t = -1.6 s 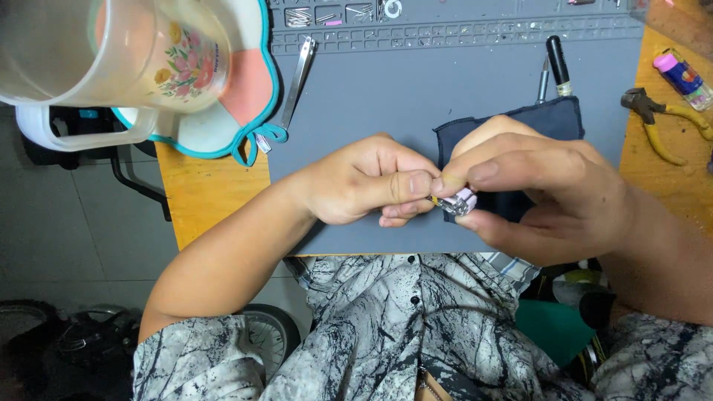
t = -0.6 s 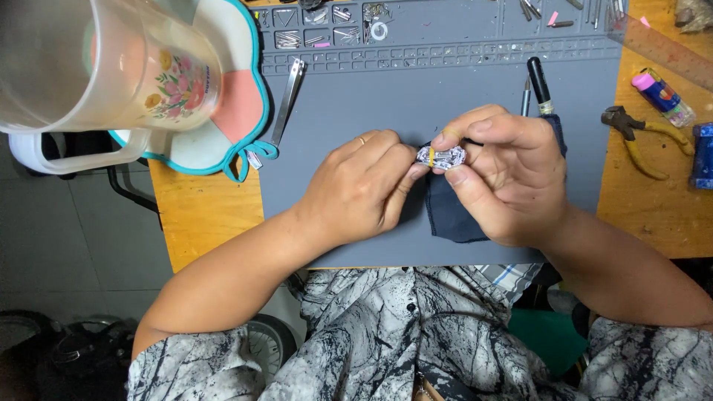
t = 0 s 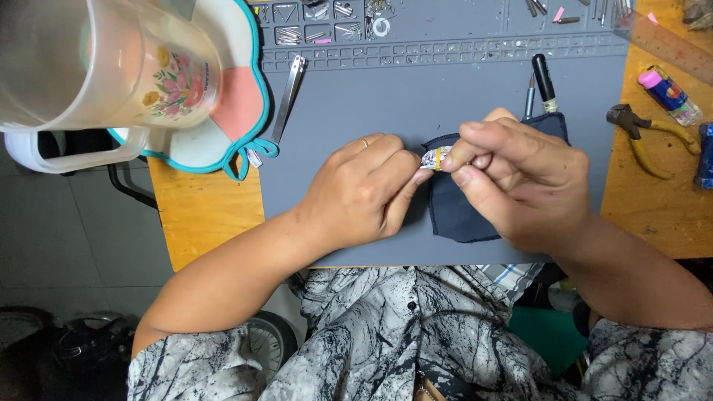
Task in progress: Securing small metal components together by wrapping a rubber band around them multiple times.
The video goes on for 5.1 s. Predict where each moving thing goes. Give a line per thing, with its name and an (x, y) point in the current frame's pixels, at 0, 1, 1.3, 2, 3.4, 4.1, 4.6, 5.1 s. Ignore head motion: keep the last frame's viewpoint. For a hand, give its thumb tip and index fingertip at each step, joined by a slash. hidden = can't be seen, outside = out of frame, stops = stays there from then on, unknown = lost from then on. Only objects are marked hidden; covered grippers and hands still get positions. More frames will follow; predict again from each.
small silver metal component bundle: (439, 159) (436, 140) (439, 146) (430, 153) (429, 170) (429, 169) (432, 163) (432, 148)
yellow rubber band: (438, 158) (426, 144) (433, 150) (426, 161) (439, 188) (447, 178) (454, 163) (443, 141)
left hand: (423, 170)/(398, 183) (424, 162)/(398, 183) (427, 168)/(407, 178) (419, 176)/(401, 184) (426, 186)/(444, 156) (433, 180)/(441, 166) (430, 173)/(438, 152) (417, 168)/(427, 153)
right hand: (452, 166)/(467, 129) (450, 165)/(455, 139) (446, 169)/(474, 160) (437, 195)/(464, 206) (439, 191)/(460, 194) (465, 172)/(471, 151) (533, 151)/(501, 107) (578, 174)/(533, 58)

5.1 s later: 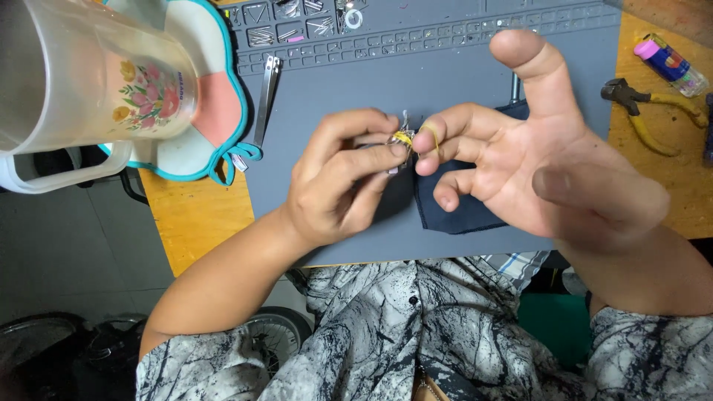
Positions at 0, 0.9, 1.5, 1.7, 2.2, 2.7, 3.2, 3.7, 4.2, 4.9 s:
small silver metal component bundle: (401, 146) (381, 158) (389, 163) (390, 166) (384, 156) (385, 174) (387, 180) (392, 173) (390, 176) (382, 166)
yellow rubber band: (408, 139) (395, 151) (398, 159) (400, 163) (394, 152) (396, 172) (396, 177) (399, 171) (395, 175) (388, 164)
left hand: (387, 168)/(396, 151) (395, 174)/(372, 161) (395, 183)/(371, 171) (396, 188)/(372, 177) (398, 169)/(404, 132) (406, 190)/(408, 171) (409, 196)/(409, 181) (403, 191)/(416, 166) (403, 193)/(409, 172) (395, 182)/(407, 164)
right hand: (541, 168)/(494, 45) (507, 141)/(449, 15) (536, 133)/(452, 9) (529, 135)/(448, 11) (448, 155)/(422, 41) (430, 174)/(422, 52) (425, 175)/(410, 114) (432, 170)/(412, 117) (430, 166)/(415, 123) (425, 150)/(471, 161)

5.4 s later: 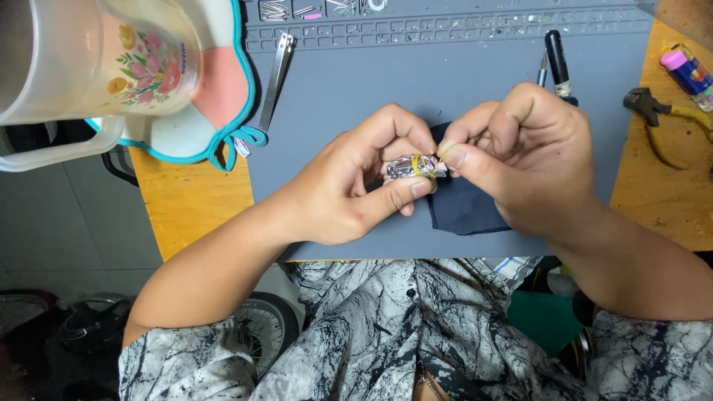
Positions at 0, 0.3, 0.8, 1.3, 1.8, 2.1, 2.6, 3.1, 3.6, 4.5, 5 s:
small silver metal component bundle: (413, 167) (413, 171) (415, 173) (417, 178) (418, 176) (416, 172) (419, 169) (417, 168) (414, 164) (428, 130) (423, 135)
yellow rubber band: (419, 165) (418, 168) (420, 172) (422, 177) (423, 175) (418, 171) (421, 168) (421, 167) (422, 163) (435, 129) (429, 136)
left hand: (428, 185)/(428, 159) (430, 187)/(425, 161) (430, 191)/(423, 169) (428, 198)/(429, 157) (423, 192)/(432, 156) (423, 188)/(429, 154) (427, 184)/(429, 152) (425, 180)/(429, 158) (421, 174)/(423, 157) (396, 333)/(452, 334) outside
right hand: (452, 152)/(499, 151) (450, 157)/(500, 158) (446, 157)/(500, 152) (446, 161)/(495, 159) (451, 169)/(494, 175) (454, 162)/(481, 167) (450, 168)/(453, 158) (448, 160)/(450, 159) (443, 163)/(446, 156) (447, 136)/(448, 120) (442, 138)/(441, 129)

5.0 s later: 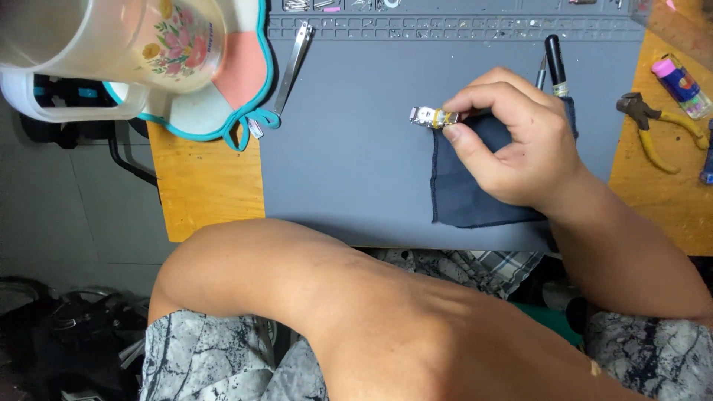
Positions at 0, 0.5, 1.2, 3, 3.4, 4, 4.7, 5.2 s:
small silver metal component bundle: (433, 117) (436, 122) (435, 120) (424, 69) (425, 57) (432, 70) (431, 74) (435, 81)
yellow rubber band: (439, 118) (441, 123) (439, 120) (431, 74) (435, 59) hidden hidden (441, 93)
short silver metal cylinder piece: hidden hidden hidden hidden outside (451, 62) (451, 72) (461, 73)
left hand: (516, 343)/(560, 346) outside/(600, 397) outside/(602, 398) (407, 73)/(426, 36) (413, 73)/(420, 47) (426, 87)/(437, 59) (422, 87)/(439, 54) (423, 86)/(442, 55)

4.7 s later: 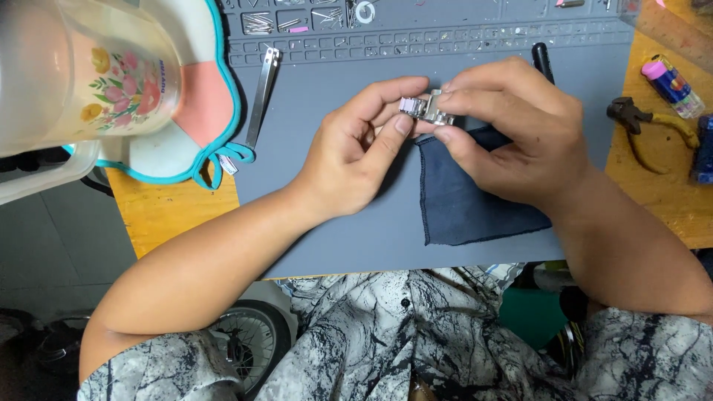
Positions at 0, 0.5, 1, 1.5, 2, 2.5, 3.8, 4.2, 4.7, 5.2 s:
yellow rubber band: hidden (428, 127) (420, 132) (420, 133) (423, 132) (426, 131) (426, 103) (430, 110) (429, 107) (414, 100)
short silver metal cylinder piece: (439, 108) (449, 110) (438, 120) (431, 117) (430, 130) (459, 103) (457, 91) (457, 101) (456, 104) (466, 107)
left hand: (408, 123)/(423, 84) (409, 122)/(426, 85) (407, 117)/(427, 76) (402, 109)/(428, 82) (410, 119)/(436, 88) (413, 120)/(432, 96) (410, 123)/(404, 80) (414, 129)/(409, 88) (410, 127)/(413, 88) (399, 123)/(394, 83)
right hand: (441, 124)/(443, 104) (463, 119)/(460, 89) (462, 110)/(450, 98) (445, 122)/(444, 105) (423, 142)/(441, 112) (471, 101)/(464, 74) (468, 93)/(456, 71) (448, 117)/(450, 75) (458, 111)/(451, 79) (465, 117)/(482, 95)

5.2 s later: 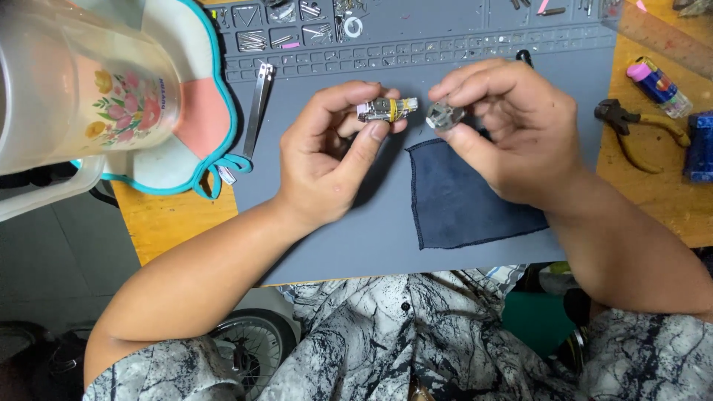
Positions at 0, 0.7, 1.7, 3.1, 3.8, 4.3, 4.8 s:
yellow rubber band: (393, 109) (402, 114) (402, 114) hidden hidden (400, 123) (403, 123)
short silver metal cylinder piece: (443, 115) (443, 121) (451, 109) (406, 134) (399, 132) (398, 135) (399, 139)
left hand: (380, 131)/(374, 94) (387, 134)/(384, 96) (389, 132)/(389, 96) (397, 143)/(398, 81) (402, 143)/(401, 88) (404, 148)/(403, 92) (405, 151)/(406, 93)
right hand: (444, 123)/(457, 103) (432, 134)/(461, 99) (452, 125)/(450, 85) (410, 142)/(410, 119) (408, 144)/(409, 119) unknown

